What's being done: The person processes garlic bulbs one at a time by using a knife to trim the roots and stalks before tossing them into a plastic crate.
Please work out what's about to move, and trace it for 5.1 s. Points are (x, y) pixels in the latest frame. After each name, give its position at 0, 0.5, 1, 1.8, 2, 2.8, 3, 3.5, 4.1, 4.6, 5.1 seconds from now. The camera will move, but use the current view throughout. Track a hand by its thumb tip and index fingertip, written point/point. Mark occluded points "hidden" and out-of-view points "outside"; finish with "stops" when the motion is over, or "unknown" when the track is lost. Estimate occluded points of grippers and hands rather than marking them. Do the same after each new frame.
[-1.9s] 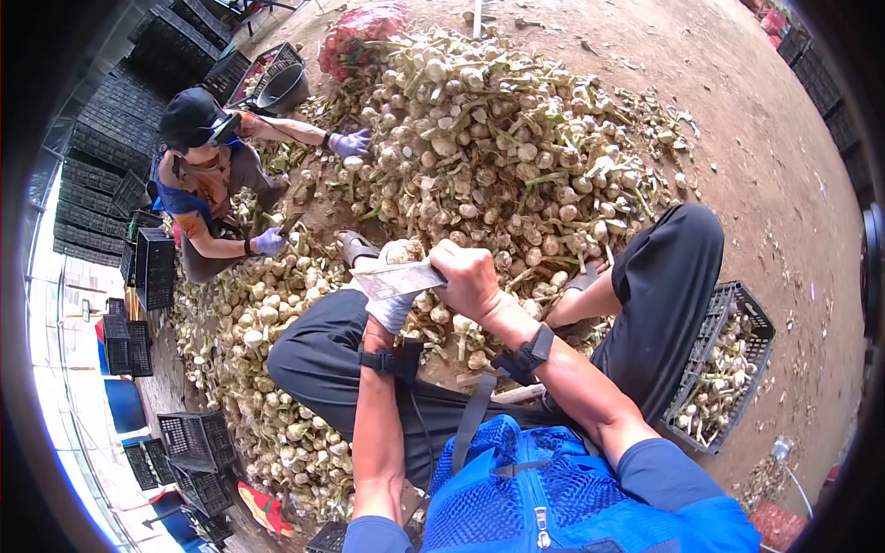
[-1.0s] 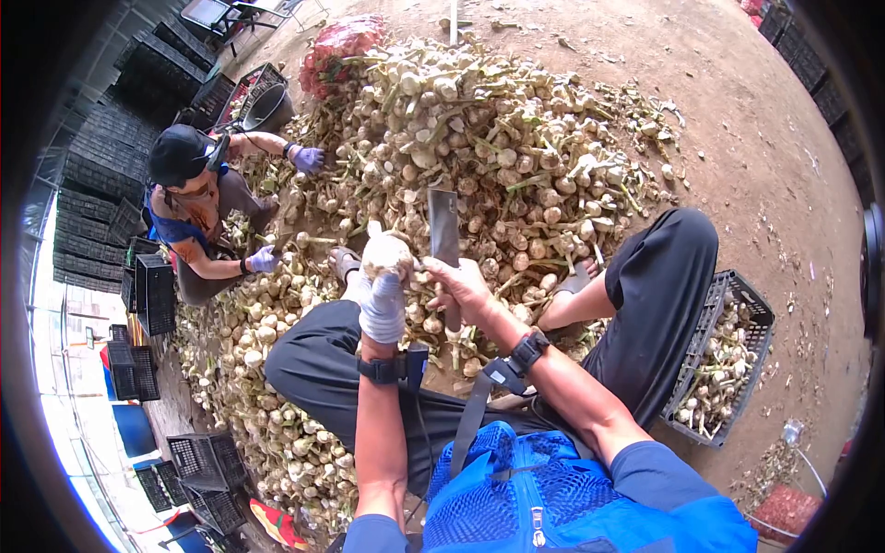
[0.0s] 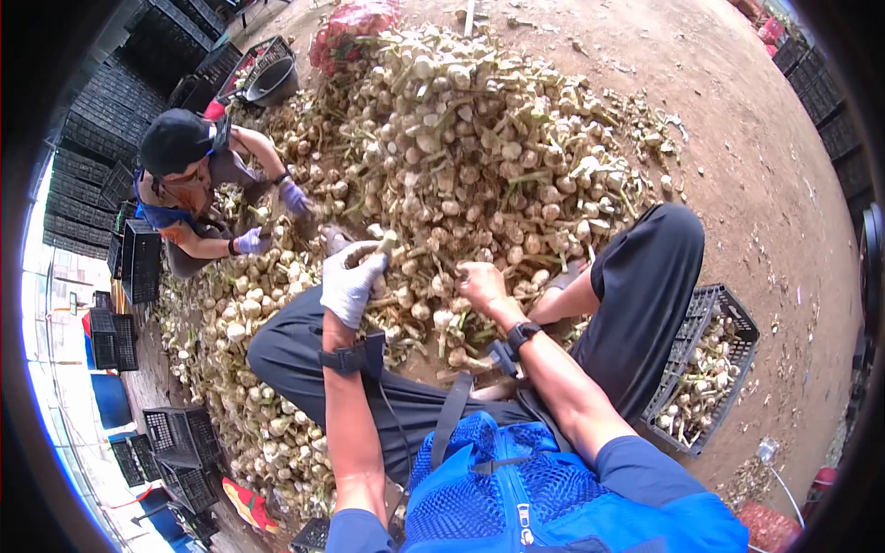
metal cleaver knife: (449, 265) (486, 238) (480, 240) (491, 216) (485, 198) (377, 266) (383, 264) (509, 205) (464, 192) (454, 193) (449, 271)
garlic bulb: (365, 260) (164, 316) hidden hidden hidden hidden hidden hidden hidden hidden hidden
garlic bulb: hidden hidden hidden (310, 338) (244, 270) (376, 239) (380, 244) (403, 248) (365, 226) (385, 245) (352, 227)
left hand: (383, 258)/(384, 248) (174, 312)/(159, 310) (401, 313)/(391, 287) (328, 310)/(323, 306) (250, 271)/(248, 258) (400, 255)/(389, 238) (405, 259)/(387, 242) (425, 255)/(404, 228) (404, 244)/(375, 196) (401, 246)/(397, 236) (359, 221)/(356, 209)
right hand: (458, 279)/(462, 275) (482, 261)/(486, 264) (477, 263)/(482, 268) (480, 240)/(479, 249) (475, 222)/(478, 230) (412, 267)/(421, 256) (411, 263)/(422, 256) (503, 224)/(504, 232) (441, 228)/(445, 235) (454, 218)/(460, 227) (456, 291)/(461, 293)

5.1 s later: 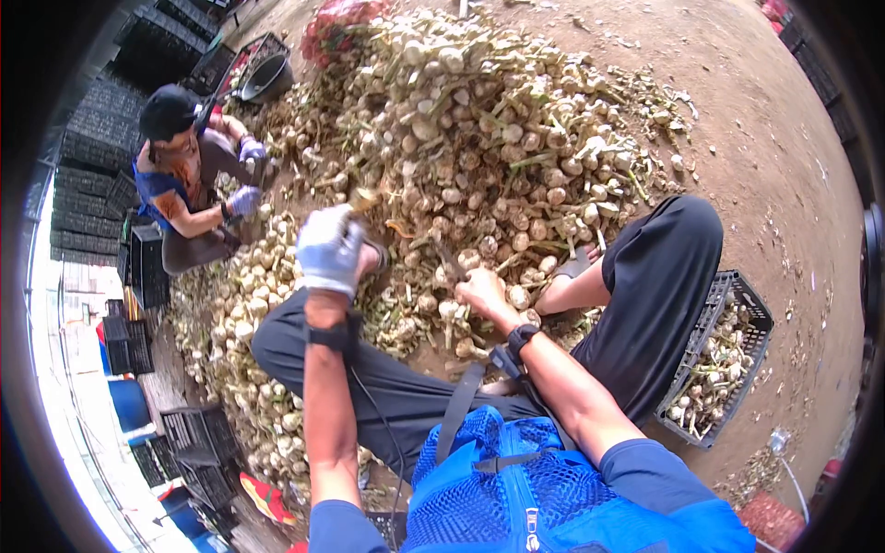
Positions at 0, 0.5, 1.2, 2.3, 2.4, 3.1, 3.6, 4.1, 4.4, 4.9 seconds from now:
metal cleaver knife: (451, 263) (458, 238) (464, 242) (422, 182) (412, 180) (370, 277) (421, 257) (440, 212) (462, 189) (435, 193)
left hand: (347, 221)/(343, 209) (283, 340)/(273, 335) (408, 332)/(396, 317) (385, 281)/(359, 230) (396, 271)/(369, 228) (386, 274)/(383, 258) (415, 276)/(408, 262) (388, 257)/(386, 219) (396, 265)/(373, 226) (401, 249)/(394, 243)
right hand: (458, 283)/(464, 285) (460, 265)/(465, 271) (466, 270)/(474, 275) (392, 232)/(397, 251) (391, 230)/(396, 248) (403, 281)/(411, 261) (438, 246)/(446, 242) (426, 239)/(422, 246) (431, 230)/(436, 233) (432, 225)/(442, 231)

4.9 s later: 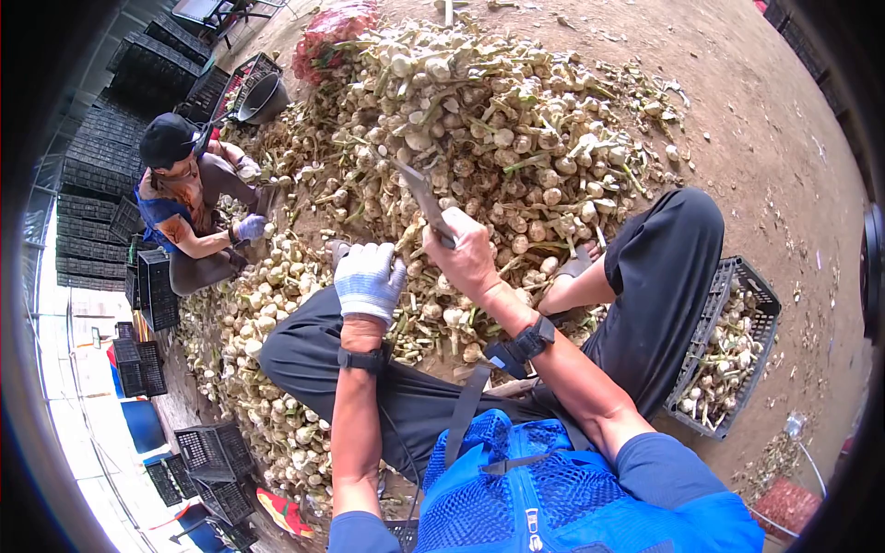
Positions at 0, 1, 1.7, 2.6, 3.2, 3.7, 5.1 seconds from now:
metal cleaver knife: (426, 202) (398, 239) (449, 220) (470, 171) (504, 192) (501, 196) (374, 276)
garlic bulb: (383, 263) (323, 309) (348, 309) (317, 281) hidden hidden hidden
garlic bulb: hidden hidden hidden (428, 309) (428, 309) (430, 315) (378, 250)
left hand: (398, 259)/(391, 254) (307, 276)/(324, 273) (334, 275)/(350, 262) (331, 268)/(328, 255) (407, 333)/(413, 313) (426, 327)/(428, 312) (391, 265)/(383, 248)
right hand: (426, 233)/(436, 238) (405, 255)/(413, 258) (446, 254)/(448, 263) (439, 206)/(446, 210) (485, 206)/(489, 218) (485, 213)/(490, 226) (403, 280)/(411, 261)

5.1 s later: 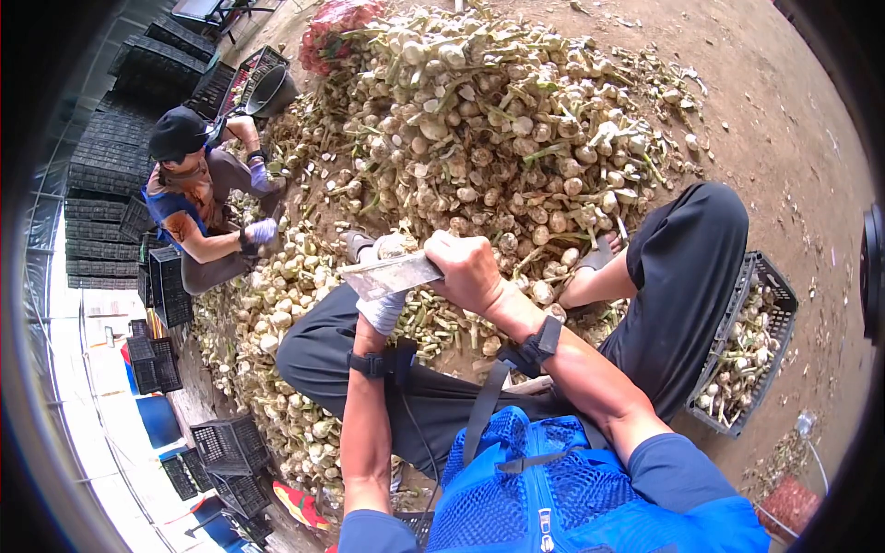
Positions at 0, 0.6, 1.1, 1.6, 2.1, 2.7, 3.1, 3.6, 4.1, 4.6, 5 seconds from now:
metal cleaver knife: (393, 275) (494, 181) (477, 176) (435, 243) (488, 229) (515, 214) (512, 209) (441, 221) (412, 268) (429, 264) (500, 193)
garlic bulb: (397, 247) (415, 247) (400, 256) (397, 255) (255, 286) hidden hidden hidden hidden hidden hidden
garlic bulb: (465, 276) (465, 276) (465, 276) (465, 276) (465, 276) (465, 276) (463, 276) (428, 220) (413, 245) (424, 244) (439, 235)
left hand: (411, 262)/(401, 244) (436, 261)/(415, 233) (422, 261)/(407, 237) (414, 251)/(412, 238) (256, 282)/(246, 274) (452, 274)/(432, 262) (474, 286)/(454, 274) (449, 229)/(443, 221) (437, 261)/(418, 238) (444, 263)/(433, 250) (462, 249)/(429, 216)
right hand: (423, 278)/(432, 258) (487, 212)/(489, 222) (450, 224)/(454, 232) (437, 249)/(446, 250) (494, 255)/(499, 254) (506, 239)/(508, 248) (504, 233)/(506, 241) (459, 230)/(471, 224) (445, 269)/(450, 257) (455, 254)/(463, 248) (492, 225)/(494, 232)

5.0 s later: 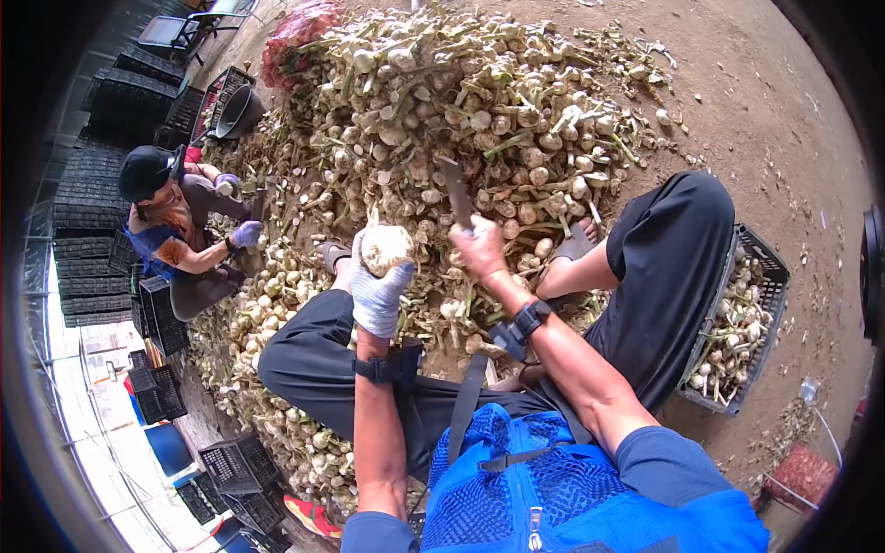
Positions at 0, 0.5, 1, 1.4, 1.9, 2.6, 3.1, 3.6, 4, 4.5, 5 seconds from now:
metal cleaver knife: (458, 194) (429, 191) (388, 240) (445, 260) (469, 224) (475, 222) (418, 227) (351, 285) (362, 284) (489, 200) (420, 197)
garlic bulb: (386, 249) (352, 272) (365, 268) (313, 272) hidden hidden hidden hidden hidden hidden hidden
garlic bulb: (450, 309) (450, 309) (450, 309) (450, 309) (450, 309) (425, 311) (210, 317) (348, 259) (356, 260) (368, 271) (335, 267)
left hand: (412, 259)/(381, 229) (380, 268)/(358, 237) (378, 260)/(371, 247) (329, 258)/(320, 248) (296, 367)/(292, 369) (432, 311)/(425, 306) (230, 320)/(216, 301) (379, 275)/(356, 249) (388, 279)/(369, 259) (396, 281)/(361, 247) (361, 273)/(328, 237)
right hand: (453, 227)/(456, 233) (406, 234)/(414, 241) (399, 255)/(412, 252) (462, 281)/(470, 278) (467, 250)/(476, 254) (472, 249)/(479, 256) (409, 232)/(422, 237) (385, 283)/(393, 265) (386, 280)/(395, 268) (482, 225)/(485, 229) (398, 238)/(402, 246)

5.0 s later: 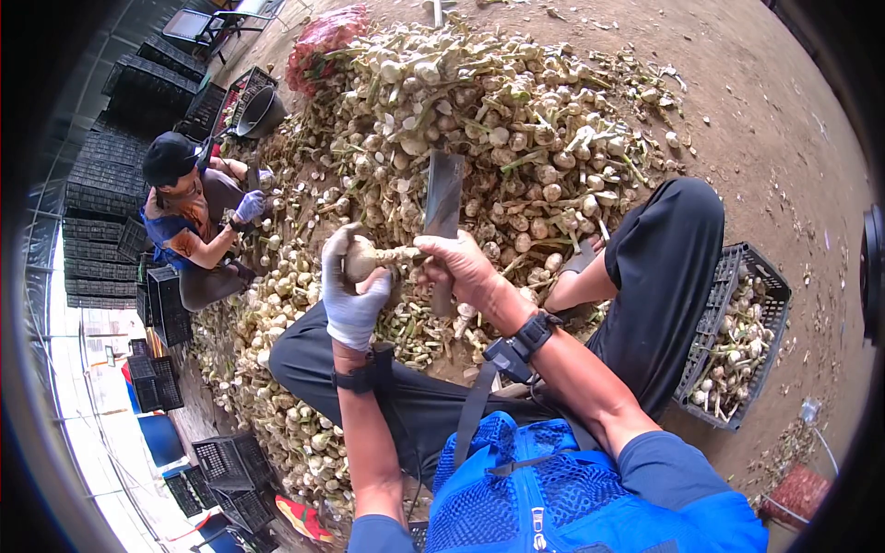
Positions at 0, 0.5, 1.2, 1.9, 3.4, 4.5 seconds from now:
metal cleaver knife: (442, 202) (411, 225) (491, 209) (496, 209) (411, 280) (424, 243)
garlic bulb: (359, 260) (366, 264) (220, 420) hidden hidden hidden
garlic bulb: hidden hidden (465, 311) (465, 308) (400, 259) (413, 277)
left hand: (383, 268)/(354, 232) (385, 263)/(377, 245) (238, 339)/(240, 319) (479, 313)/(455, 313) (427, 278)/(414, 268) (426, 287)/(428, 279)
right hand: (420, 239)/(423, 248) (417, 244)/(425, 243) (481, 240)/(483, 248) (484, 234)/(485, 243) (432, 272)/(439, 264) (448, 257)/(456, 252)

